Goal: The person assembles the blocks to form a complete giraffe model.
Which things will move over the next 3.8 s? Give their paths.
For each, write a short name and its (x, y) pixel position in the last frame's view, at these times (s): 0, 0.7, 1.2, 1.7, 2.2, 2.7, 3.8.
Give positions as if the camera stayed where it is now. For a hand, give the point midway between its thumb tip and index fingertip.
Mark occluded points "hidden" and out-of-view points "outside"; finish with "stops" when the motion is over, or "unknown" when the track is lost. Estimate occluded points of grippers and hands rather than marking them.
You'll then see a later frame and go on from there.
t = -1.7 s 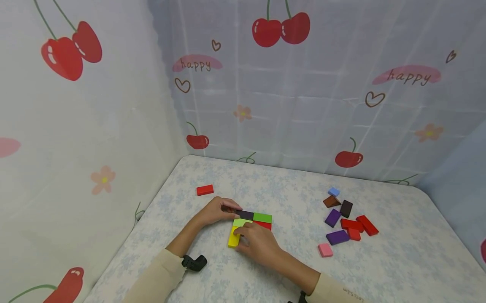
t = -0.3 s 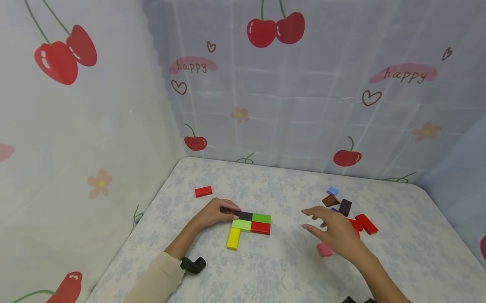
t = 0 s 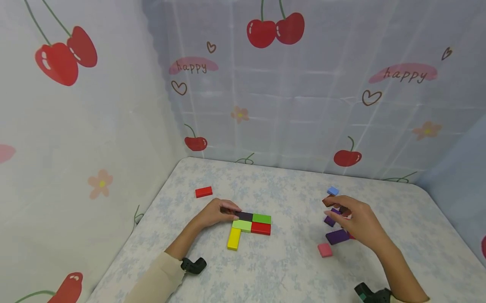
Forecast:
red rectangular block: (367, 224) (367, 224) (366, 223) (366, 225) (366, 224) (366, 223) (364, 208)
right hand: (329, 209) (368, 210) (366, 222) (366, 226) (369, 226) (367, 226) (366, 212)

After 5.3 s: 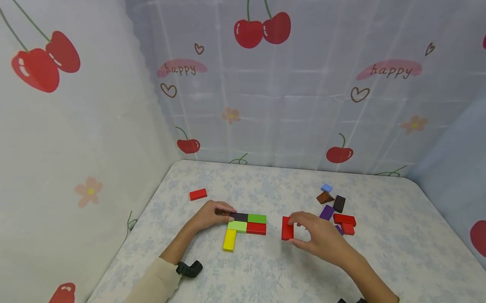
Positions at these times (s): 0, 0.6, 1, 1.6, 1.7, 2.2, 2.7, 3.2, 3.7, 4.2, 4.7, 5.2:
red rectangular block: (288, 228) (271, 257) (268, 256) (263, 249) (262, 247) (261, 242) stops
pink square block: (320, 246) (320, 246) (320, 246) (320, 246) (320, 246) (320, 246) (320, 246) (320, 246) (320, 246) (320, 246) (302, 245) (263, 261)
right hand: (291, 233) (275, 263) (271, 262) (266, 256) (265, 254) (264, 249) (264, 248) (284, 234) (320, 227) (323, 251) (305, 249) (264, 266)

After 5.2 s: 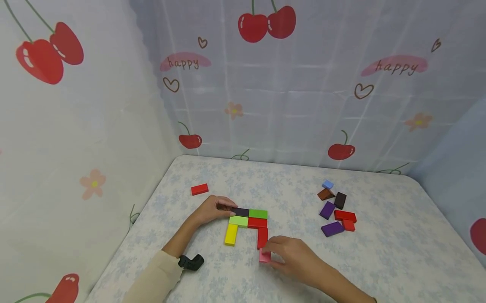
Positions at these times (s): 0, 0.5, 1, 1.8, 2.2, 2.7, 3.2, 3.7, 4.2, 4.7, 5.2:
pink square block: (264, 256) (241, 262) (234, 257) (227, 251) stops
right hand: (266, 260) (242, 265) (236, 262) (231, 255) (231, 254) (238, 247) (264, 230) (304, 222) (339, 219) (347, 222) (352, 228)

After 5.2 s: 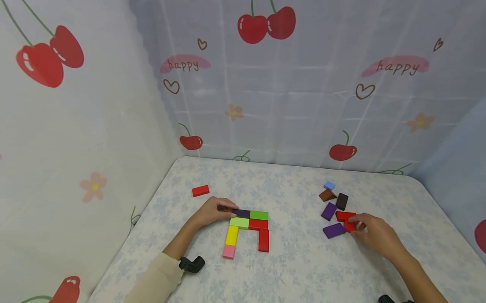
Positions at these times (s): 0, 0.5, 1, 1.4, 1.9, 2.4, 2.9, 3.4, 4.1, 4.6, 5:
red square block: (349, 226) (350, 223) (321, 230) (299, 240) (282, 249) (268, 264) (268, 265) (264, 259) stops
right hand: (353, 229) (353, 228) (324, 235) (303, 244) (286, 254) (272, 269) (272, 271) (268, 266) (267, 262) stops

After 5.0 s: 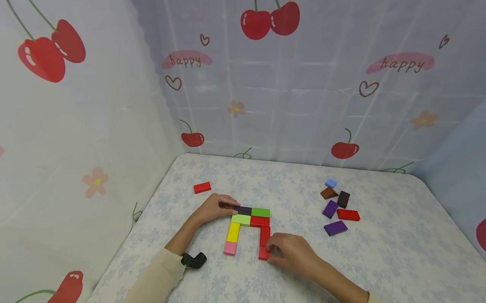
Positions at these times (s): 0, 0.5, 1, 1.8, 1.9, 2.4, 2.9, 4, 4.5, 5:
red rectangular block: (349, 215) (349, 215) (349, 215) (349, 215) (349, 215) (348, 215) (347, 215) (315, 214) (298, 222) (294, 220)
right hand: (269, 258) (289, 222) (320, 202) (352, 209) (353, 213) (353, 217) (352, 217) (321, 217) (303, 223) (300, 221)

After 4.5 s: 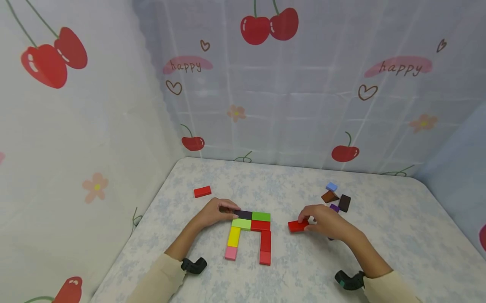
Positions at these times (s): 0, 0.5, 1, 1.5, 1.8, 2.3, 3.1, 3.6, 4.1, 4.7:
red rectangular block: (298, 226) (294, 224) (294, 223) (288, 219) (282, 218) (278, 217) stops
right hand: (303, 227) (300, 225) (296, 229) (290, 225) (285, 223) (281, 222) (281, 222) (280, 222) (281, 222) (300, 214)

